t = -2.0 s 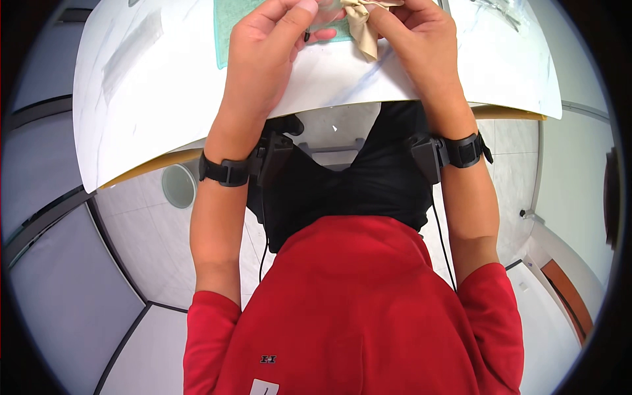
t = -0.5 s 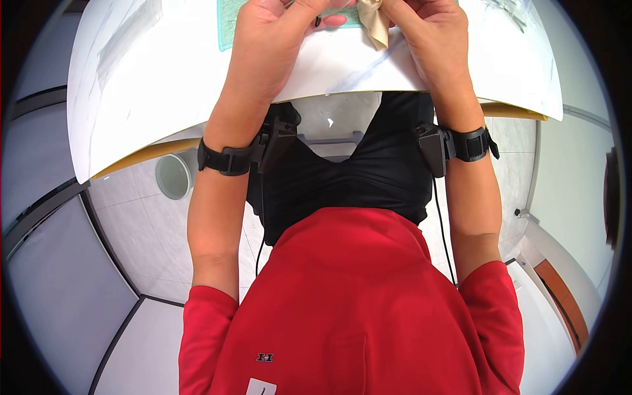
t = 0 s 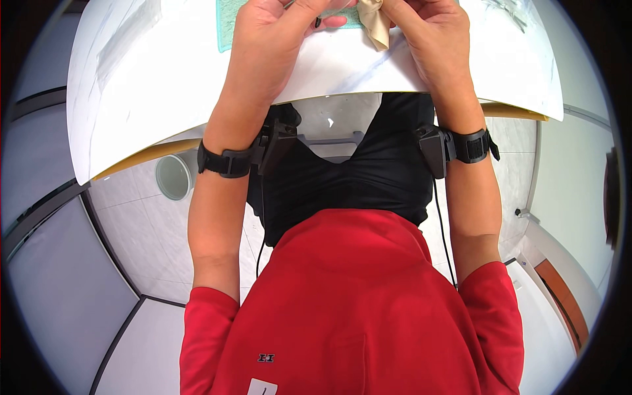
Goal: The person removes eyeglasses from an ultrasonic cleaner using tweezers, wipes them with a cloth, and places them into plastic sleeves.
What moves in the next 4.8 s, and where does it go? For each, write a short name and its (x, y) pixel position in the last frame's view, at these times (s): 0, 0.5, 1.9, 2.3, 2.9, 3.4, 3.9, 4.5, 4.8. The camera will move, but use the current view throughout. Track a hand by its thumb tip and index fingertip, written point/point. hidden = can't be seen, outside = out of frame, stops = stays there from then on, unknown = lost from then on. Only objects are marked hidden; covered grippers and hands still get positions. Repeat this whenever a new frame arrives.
beige wiping cloth: (373, 19) (376, 18) outside outside (383, 2) (380, 4) outside outside outside
right hand: outside outside outside outside outside (390, 2)/outside outside outside outside

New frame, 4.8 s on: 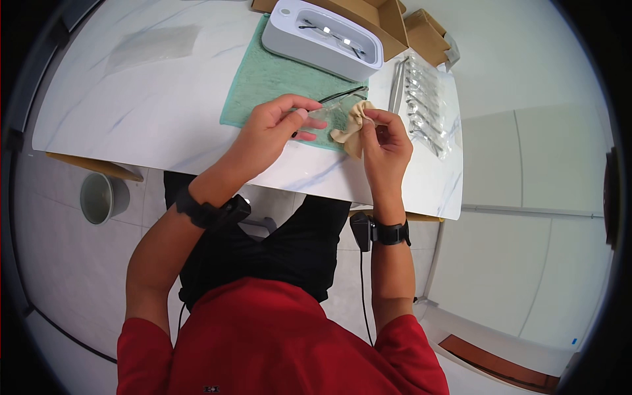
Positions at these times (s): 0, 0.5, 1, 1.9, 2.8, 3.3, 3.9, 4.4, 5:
beige wiping cloth: (352, 129) (347, 126) (346, 124) (356, 122) (347, 117) (348, 120) (346, 122) (352, 126) (351, 125)
right hand: (364, 123)/(365, 115) (358, 121)/(359, 113) (354, 124)/(356, 113) (376, 128)/(377, 114) (356, 123)/(362, 107) (361, 128)/(362, 115) (355, 130)/(358, 119) (369, 126)/(373, 117) (365, 129)/(367, 123)

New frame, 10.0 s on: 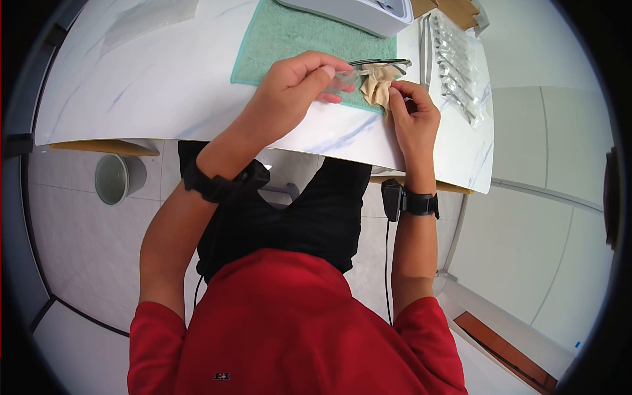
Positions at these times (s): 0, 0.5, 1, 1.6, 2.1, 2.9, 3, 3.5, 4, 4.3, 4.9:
left hand: (328, 68)/(350, 69) (332, 70)/(351, 69) (333, 71)/(352, 71) (333, 73)/(351, 71) (335, 75)/(352, 71) stops

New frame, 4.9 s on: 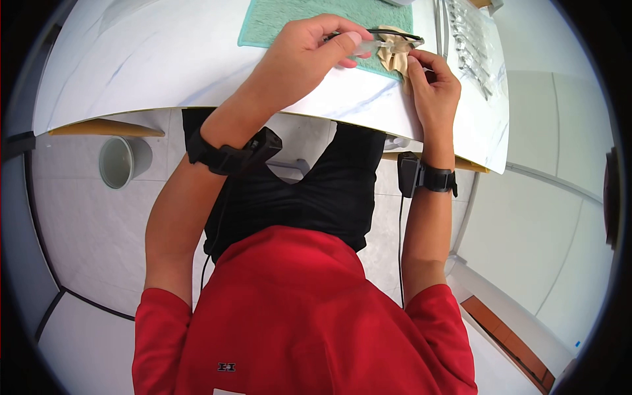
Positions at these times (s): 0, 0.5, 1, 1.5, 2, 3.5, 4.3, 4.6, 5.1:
eyeglasses with black temples: (378, 40) (391, 44) (395, 36) (401, 28) (381, 14) (367, 11) (358, 26) (356, 39) (344, 33)
left hand: (354, 37)/(370, 37) (357, 34)/(373, 35) (364, 23)/(376, 30) (366, 10)/(374, 21) outside/(352, 14) (320, 19)/(336, 12) (290, 33)/(319, 24) (305, 43)/(331, 32) (285, 34)/(303, 15)
right hand: (409, 60)/(410, 54) (415, 60)/(414, 55) (420, 63)/(419, 57) (422, 63)/(419, 60) (420, 63)/(418, 58) (436, 58)/(446, 46) (388, 38)/(381, 19) (385, 58)/(379, 42) (383, 55)/(373, 48)

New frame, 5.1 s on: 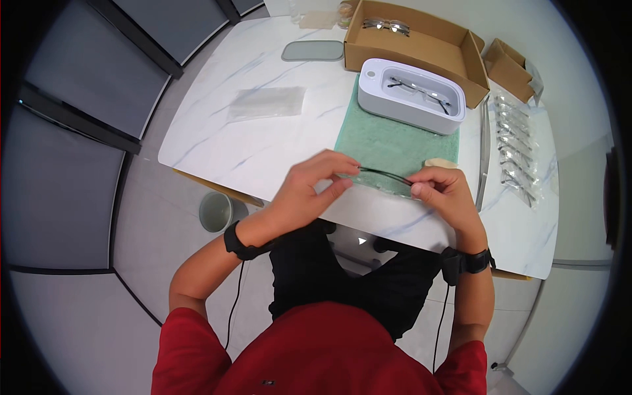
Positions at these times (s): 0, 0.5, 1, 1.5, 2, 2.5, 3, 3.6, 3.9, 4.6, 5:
eyeglasses with black temples: (383, 180) (404, 166) (404, 166) (406, 163) (368, 185) (374, 194) (380, 202) (374, 212) (380, 212) (373, 203) (371, 203)
clear plastic sleeve: (267, 103) (267, 103) (278, 100) (261, 84) (316, 126) (322, 142) (318, 148) (317, 152) (326, 153) (304, 155) (319, 162)
left hand: (346, 183)/(356, 172) (283, 101)/(275, 93) (293, 100)/(280, 101) (268, 87)/(264, 89) (307, 153)/(303, 153) (320, 175)/(318, 176) (329, 180)/(325, 182) (327, 179)/(323, 180) (329, 183)/(325, 185) (339, 191)/(338, 192) (353, 193)/(347, 193)
right hand: (412, 192)/(407, 186) (433, 180)/(425, 173) (431, 178)/(423, 172) (433, 175)/(426, 168) (400, 201)/(397, 188) (407, 212)/(406, 202) (408, 214)/(408, 208) (402, 230)/(403, 223) (407, 227)/(408, 221) (393, 218)/(396, 214) (382, 211)/(383, 204)

